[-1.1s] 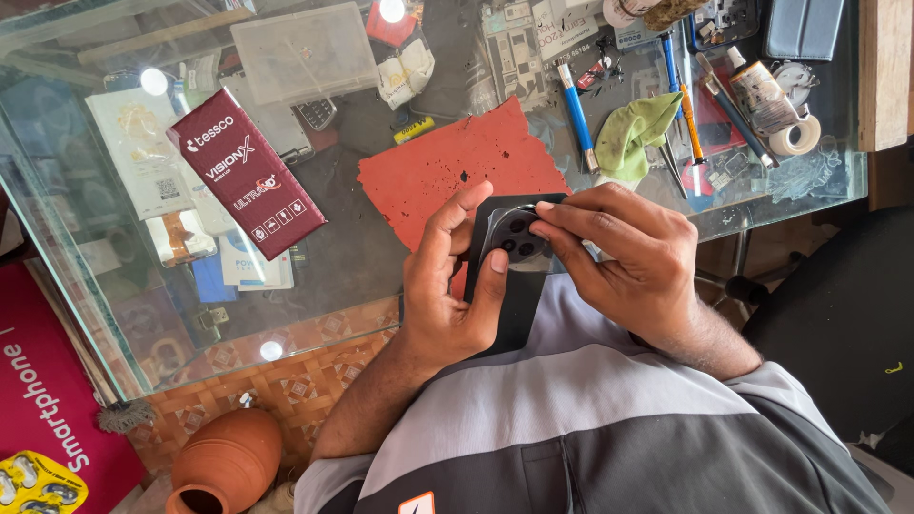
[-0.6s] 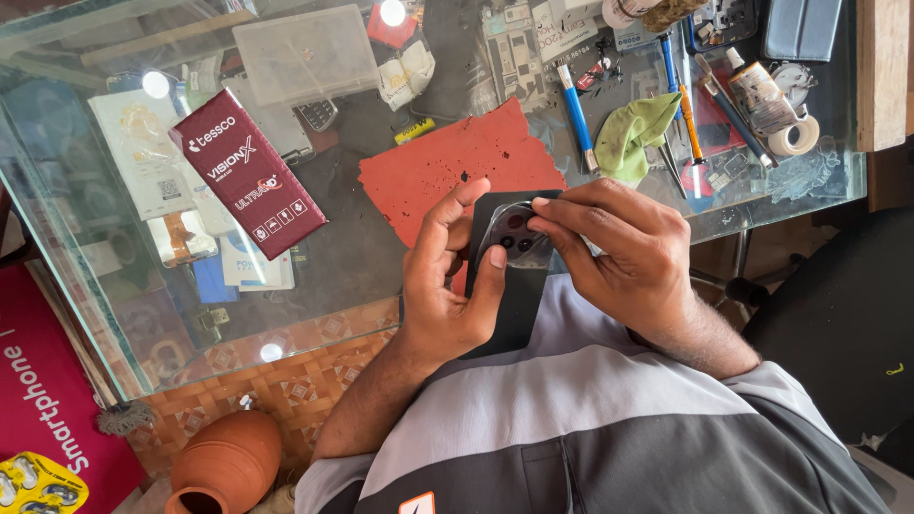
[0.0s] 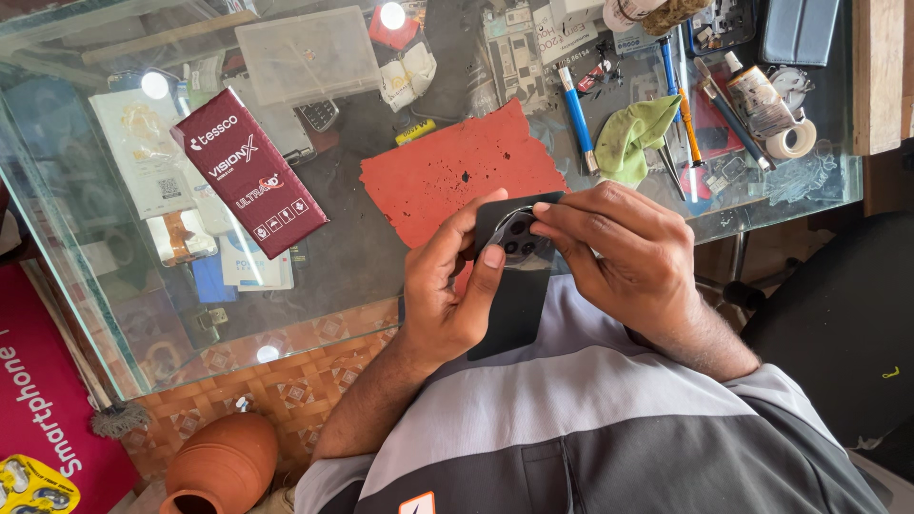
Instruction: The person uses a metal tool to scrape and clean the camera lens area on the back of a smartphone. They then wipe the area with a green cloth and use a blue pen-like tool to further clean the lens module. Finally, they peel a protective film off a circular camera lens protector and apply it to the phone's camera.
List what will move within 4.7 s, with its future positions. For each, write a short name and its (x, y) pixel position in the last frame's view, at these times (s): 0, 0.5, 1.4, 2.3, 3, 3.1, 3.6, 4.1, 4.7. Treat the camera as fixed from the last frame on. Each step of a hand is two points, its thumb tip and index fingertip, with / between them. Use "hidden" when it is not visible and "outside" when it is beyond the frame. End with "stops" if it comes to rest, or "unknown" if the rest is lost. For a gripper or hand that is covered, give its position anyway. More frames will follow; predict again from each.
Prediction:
black smartphone back panel: (511, 274) (516, 279) (522, 292) (515, 276) (510, 282) (510, 282) (510, 279) (511, 279) (520, 281)
round camera lens protector with clear film: (520, 238) (526, 250) (519, 253) (509, 242) (508, 254) (508, 255) (510, 262) stops
left hand: (497, 249)/(496, 196) (513, 253)/(509, 217) (496, 256)/(491, 243) (493, 248)/(483, 224) (465, 243)/(494, 223) (466, 245)/(496, 230) (460, 246)/(494, 231) (464, 244)/(498, 232) (471, 233)/(491, 251)
right hand: (540, 222)/(545, 207) (547, 235)/(550, 220) (547, 248)/(551, 239) (553, 237)/(563, 191) (538, 225)/(549, 198) (536, 225)/(548, 203) (543, 231)/(557, 226) (534, 233)/(553, 207) (538, 265)/(525, 263)

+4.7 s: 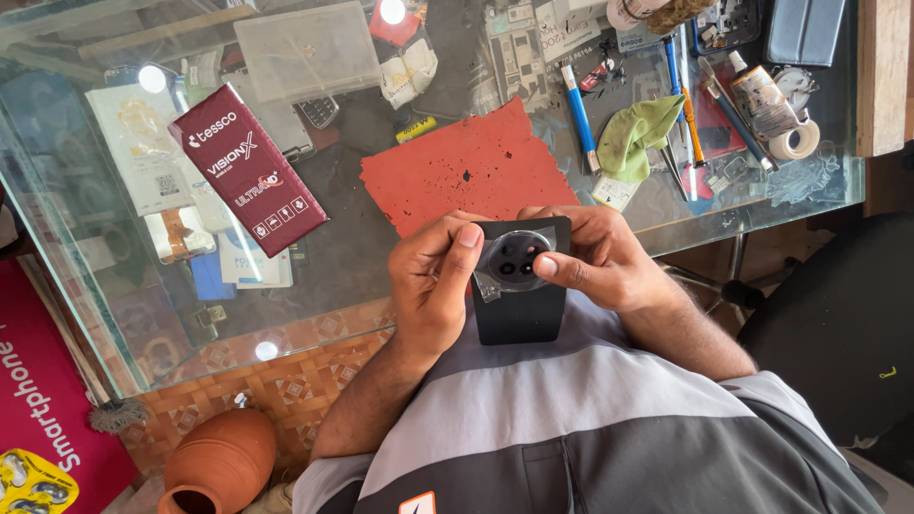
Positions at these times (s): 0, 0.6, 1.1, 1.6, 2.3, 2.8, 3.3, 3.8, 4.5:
black smartphone back panel: (520, 281) (538, 244) (565, 203) (559, 231) (511, 240) (449, 250) (361, 223) (382, 232) (480, 253)
round camera lens protector with clear film: (516, 261) hidden hidden hidden hidden hidden (475, 261) (488, 234) (512, 221)
left hand: (471, 232)/(491, 251) (475, 273)/(483, 208) (538, 343)/(496, 206) (517, 363)/(494, 212) (504, 269)/(484, 160) (369, 189)/(466, 159) (308, 185)/(300, 149) (369, 195)/(358, 173) (486, 236)/(479, 226)
right hand: (538, 265)/(525, 262) (538, 251)/(551, 237) (531, 250)/(538, 258) (519, 286)/(530, 283) (492, 283)/(496, 228) (618, 157)/(630, 150) (484, 264)/(473, 232) (513, 230)/(512, 225) (560, 204)/(554, 207)

